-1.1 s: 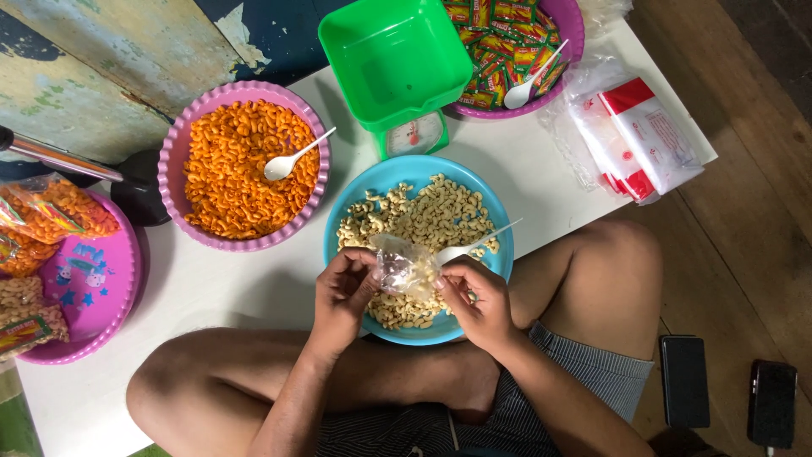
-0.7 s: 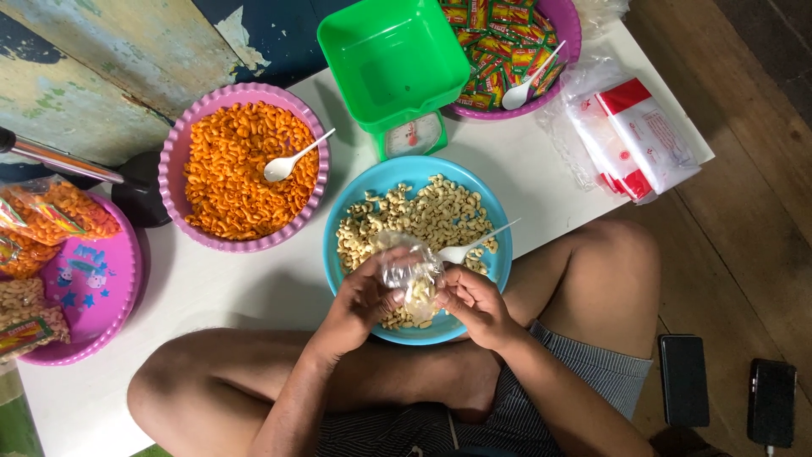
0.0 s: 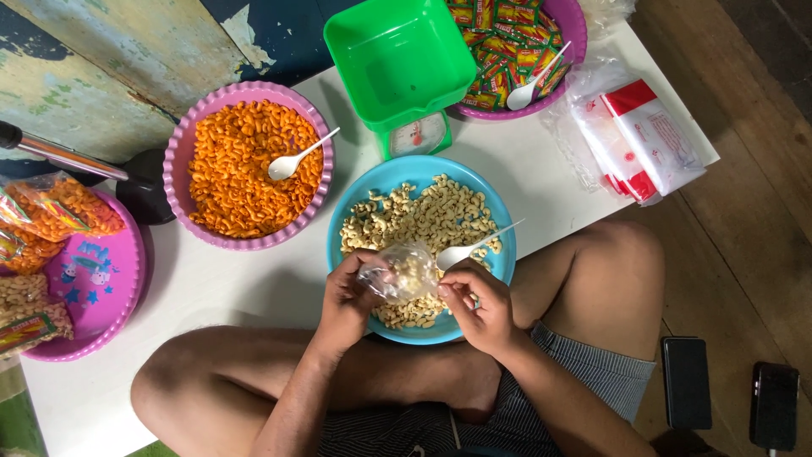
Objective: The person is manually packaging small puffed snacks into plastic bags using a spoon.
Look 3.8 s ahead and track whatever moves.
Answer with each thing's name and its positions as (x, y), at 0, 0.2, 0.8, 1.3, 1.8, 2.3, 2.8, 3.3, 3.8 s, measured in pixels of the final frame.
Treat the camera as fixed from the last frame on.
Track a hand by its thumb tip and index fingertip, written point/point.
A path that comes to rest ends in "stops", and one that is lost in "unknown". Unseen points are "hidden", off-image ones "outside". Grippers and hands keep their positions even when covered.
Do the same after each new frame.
small clear plastic bag of puffed snacks: (401, 273) (391, 269) (406, 260) (411, 258) (429, 269) (431, 267) (434, 279) (431, 279) (391, 267)
left hand: (392, 278)/(389, 268) (385, 269)/(379, 266) (388, 275)/(383, 271) (390, 278)/(388, 273) (403, 277)/(404, 277) (400, 275)/(401, 277) (406, 290)/(409, 281) (395, 281)/(405, 279) (356, 269)/(359, 264)
right hand: (443, 286)/(440, 285) (457, 279)/(452, 281) (462, 278)/(457, 276) (453, 267)/(453, 251) (448, 265)/(443, 258) (452, 273)/(453, 258) (465, 276)/(458, 274) (469, 272)/(458, 277) (515, 221)/(539, 203)

